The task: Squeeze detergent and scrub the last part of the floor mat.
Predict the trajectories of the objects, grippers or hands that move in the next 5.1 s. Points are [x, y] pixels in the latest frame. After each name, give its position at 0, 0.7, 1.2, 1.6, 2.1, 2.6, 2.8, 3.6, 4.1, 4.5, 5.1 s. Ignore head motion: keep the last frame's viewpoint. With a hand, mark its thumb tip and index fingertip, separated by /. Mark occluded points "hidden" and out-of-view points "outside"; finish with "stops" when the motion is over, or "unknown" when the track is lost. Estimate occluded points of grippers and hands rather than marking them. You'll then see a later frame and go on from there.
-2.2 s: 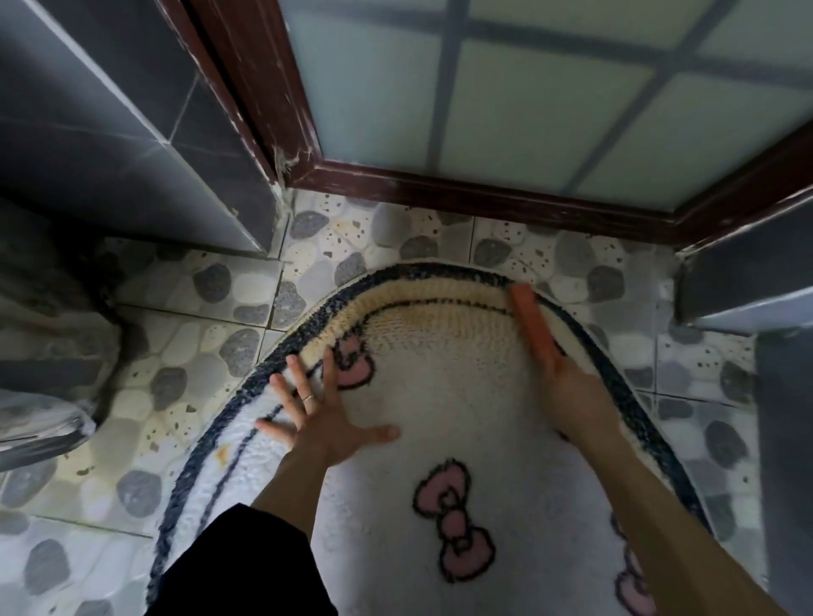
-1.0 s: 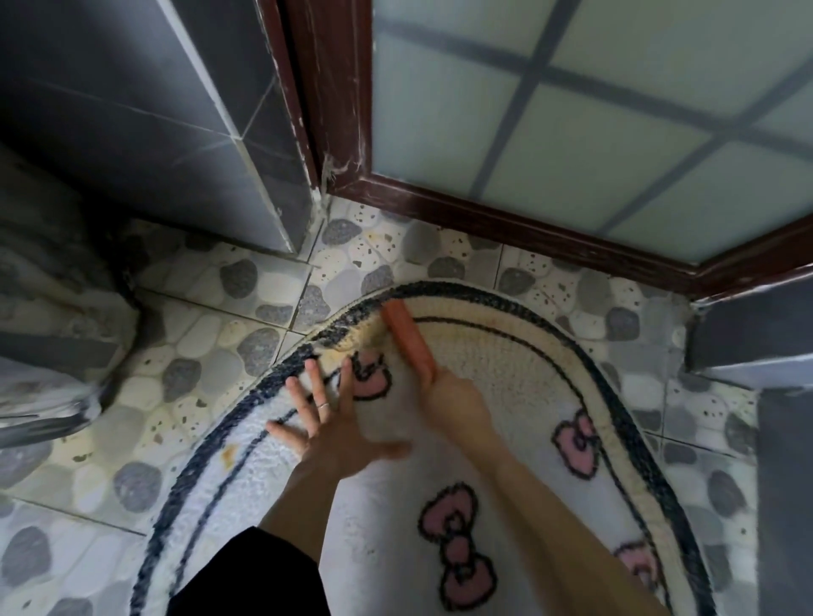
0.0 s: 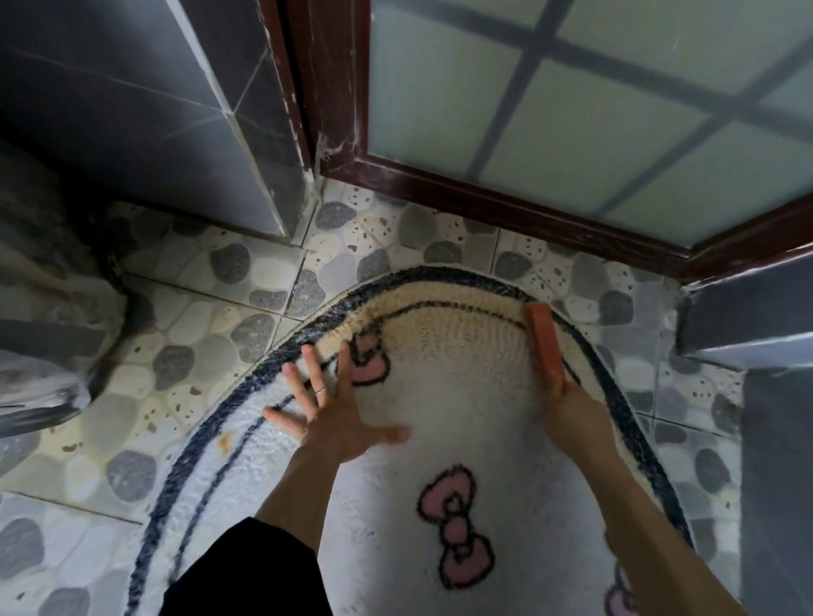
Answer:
orange scrub brush: [547, 351] [413, 335] [430, 323] [409, 327] [500, 343] [555, 352] [404, 340] [497, 320] [497, 318] [482, 298] [508, 399]
left hand: [419, 434]/[341, 344] [404, 441]/[338, 348] [362, 441]/[285, 367] [358, 440]/[285, 369] [362, 444]/[285, 368] [363, 444]/[289, 366] [362, 444]/[287, 366] [419, 394]/[310, 349] stops
right hand: [552, 375]/[554, 405] [432, 350]/[446, 367] [448, 343]/[458, 361] [426, 347]/[436, 360] [509, 363]/[511, 389] [555, 378]/[558, 400] [408, 362]/[417, 377] [501, 338]/[503, 368] [500, 339]/[498, 362] [489, 321]/[491, 343] [513, 422]/[512, 445]

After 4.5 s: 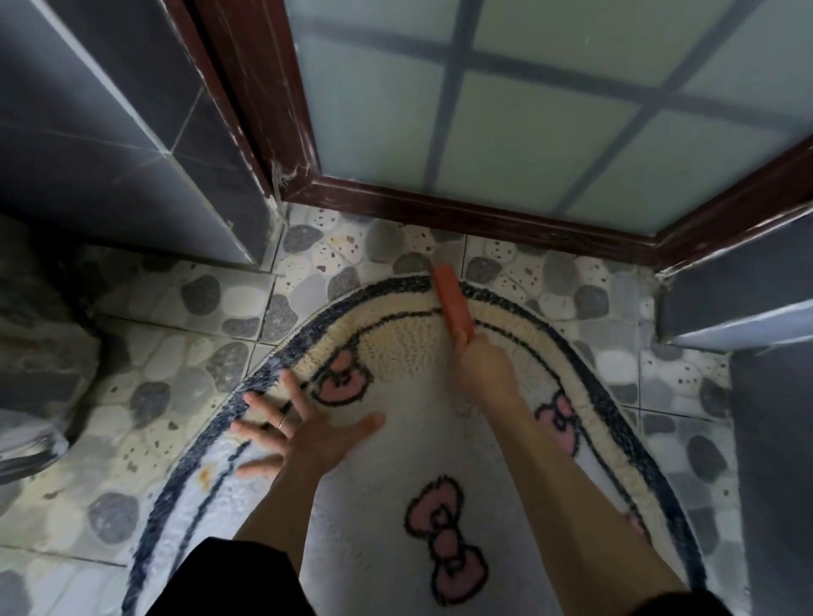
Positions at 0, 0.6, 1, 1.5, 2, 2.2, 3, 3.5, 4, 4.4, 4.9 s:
orange scrub brush: [453, 306] [486, 405] [446, 377] [426, 418] [400, 410] [348, 321] [313, 364] [353, 348] [402, 355] [428, 351] [513, 438]
left hand: [393, 410]/[284, 367] [391, 412]/[285, 370] [394, 410]/[281, 368] [392, 415]/[283, 370] [370, 452]/[286, 382] [372, 449]/[283, 382] [368, 448]/[280, 381] [365, 448]/[278, 381] [372, 450]/[280, 379] stops
right hand: [461, 328]/[468, 350] [491, 429]/[495, 452] [455, 406]/[462, 424] [437, 444]/[449, 464] [415, 439]/[433, 451] [357, 346]/[371, 360] [334, 386]/[359, 385] [366, 374]/[388, 383] [407, 380]/[410, 404] [426, 369]/[421, 384] [513, 456]/[510, 480]

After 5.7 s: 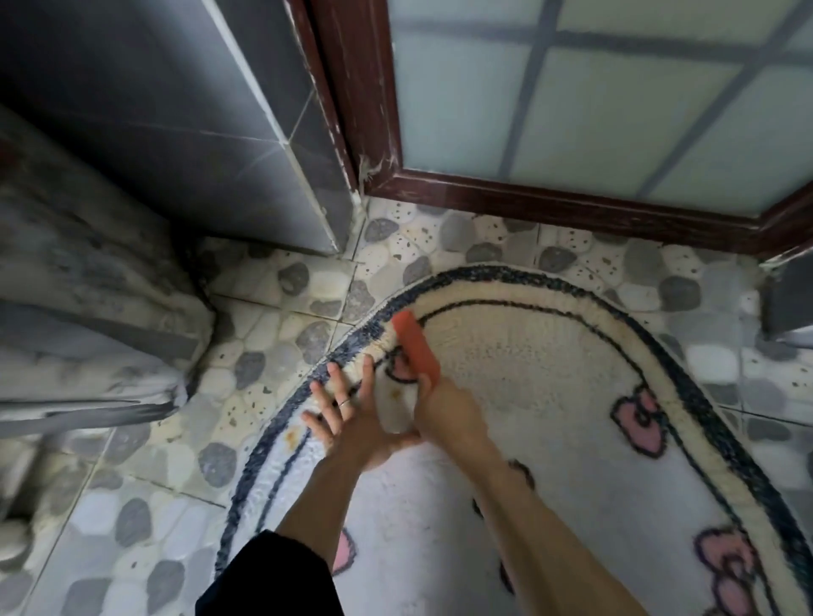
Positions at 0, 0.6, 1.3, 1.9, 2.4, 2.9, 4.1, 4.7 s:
orange scrub brush: [418, 349] [413, 343] [479, 388] [493, 576] [481, 527] [346, 577] [376, 409] [388, 392]
left hand: [437, 434]/[367, 357] [333, 483]/[279, 421] [323, 552]/[320, 528] outside unknown
right hand: [428, 373]/[438, 390] [424, 364]/[441, 383] [500, 422]/[528, 454] outside/[517, 574] outside/[582, 553] outside/[437, 578] [419, 414]/[375, 380] [416, 394]/[406, 375]

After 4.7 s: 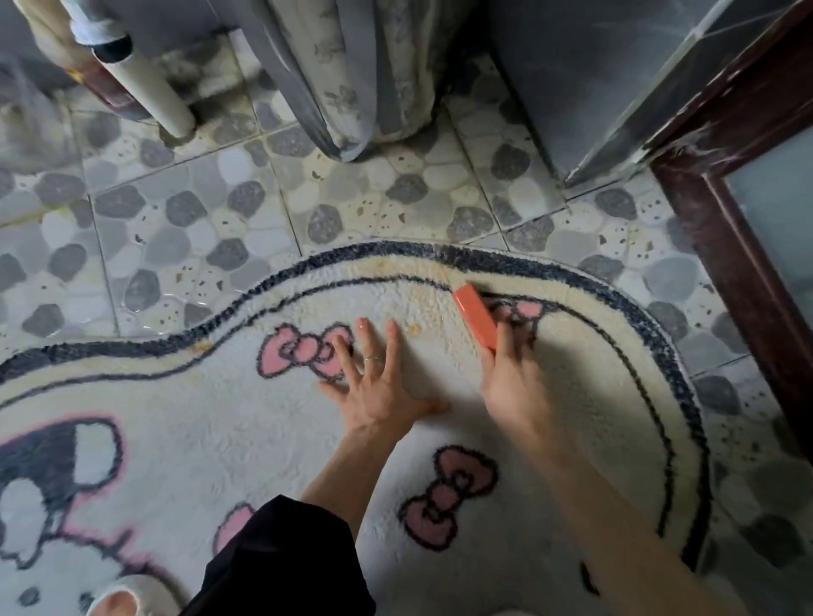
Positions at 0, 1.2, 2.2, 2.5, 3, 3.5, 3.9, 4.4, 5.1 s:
orange scrub brush: [479, 320] [467, 301] [447, 275] [422, 352] [451, 275] [462, 279] [443, 285] [397, 290] [384, 291]
left hand: [455, 402]/[389, 321] [444, 391]/[394, 318] [397, 408]/[352, 332] [393, 405]/[347, 335] [395, 407]/[352, 337] [328, 396]/[327, 328] [216, 406]/[236, 347] [209, 428]/[171, 357] [205, 441]/[177, 355]
right hand: [498, 346]/[503, 325] [473, 318]/[492, 315] [449, 294]/[472, 296] [433, 362]/[454, 358] [451, 292]/[479, 276] [462, 293]/[491, 296] [423, 306]/[447, 324] [383, 306]/[417, 317] [374, 310]/[406, 317]

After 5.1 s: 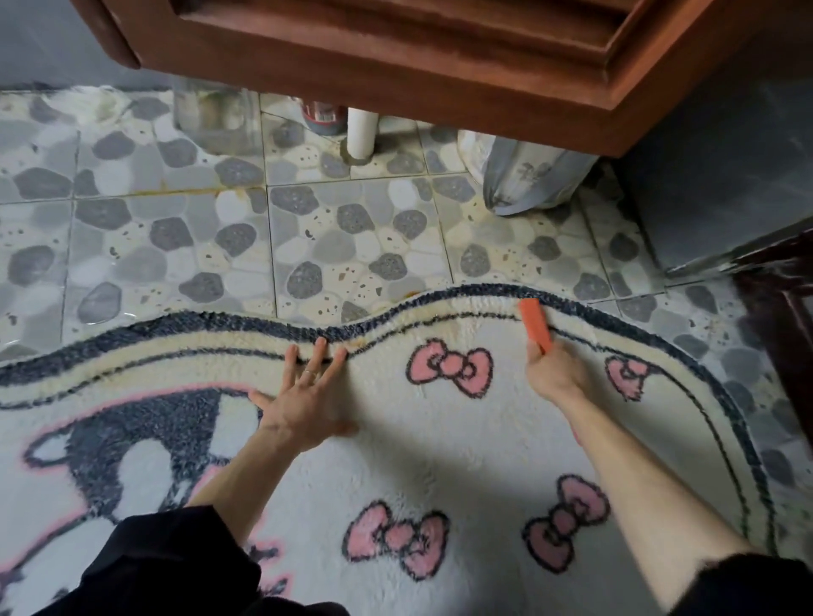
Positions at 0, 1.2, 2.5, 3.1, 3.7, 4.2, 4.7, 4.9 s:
orange scrub brush: [537, 328] [518, 325] [507, 317] [517, 341] [546, 323] [530, 324] [407, 338] [443, 331]
left hand: [366, 432]/[342, 346] [366, 435]/[346, 344] [364, 434]/[348, 347] [364, 430]/[345, 345] [363, 430]/[344, 342] [364, 429]/[343, 339] [350, 420]/[325, 342] [271, 415]/[213, 360]
right hand: [532, 342]/[548, 353] [516, 340]/[522, 363] [512, 329]/[522, 344] [509, 354]/[512, 380] [536, 334]/[540, 360] [519, 342]/[523, 364] [405, 354]/[423, 368] [437, 348]/[462, 357]

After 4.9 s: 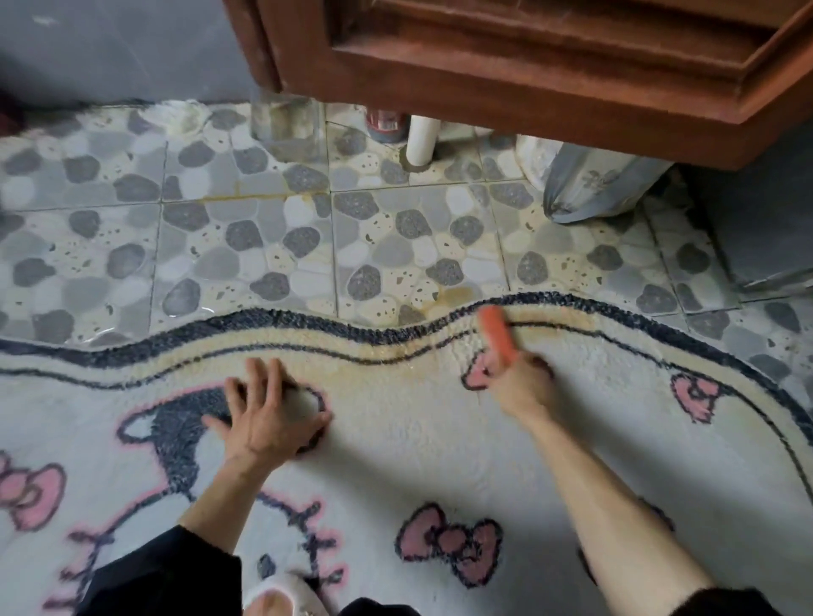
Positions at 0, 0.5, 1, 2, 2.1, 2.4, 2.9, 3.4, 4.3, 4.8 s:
orange scrub brush: [499, 338] [466, 371] [401, 409] [392, 347] [401, 372] [397, 334] [402, 347] [409, 403] [410, 377] [403, 332]
left hand: [331, 411]/[279, 355] [318, 414]/[265, 360] [343, 389]/[264, 354] [349, 395]/[313, 332] stops
right hand: [494, 355]/[517, 365] [464, 385]/[490, 392] [402, 424]/[426, 432] [389, 363]/[412, 375] [402, 388]/[423, 400] [394, 350]/[412, 369] [402, 360]/[422, 375] [411, 420]/[433, 434] [415, 394]/[436, 409] [401, 347]/[423, 365]

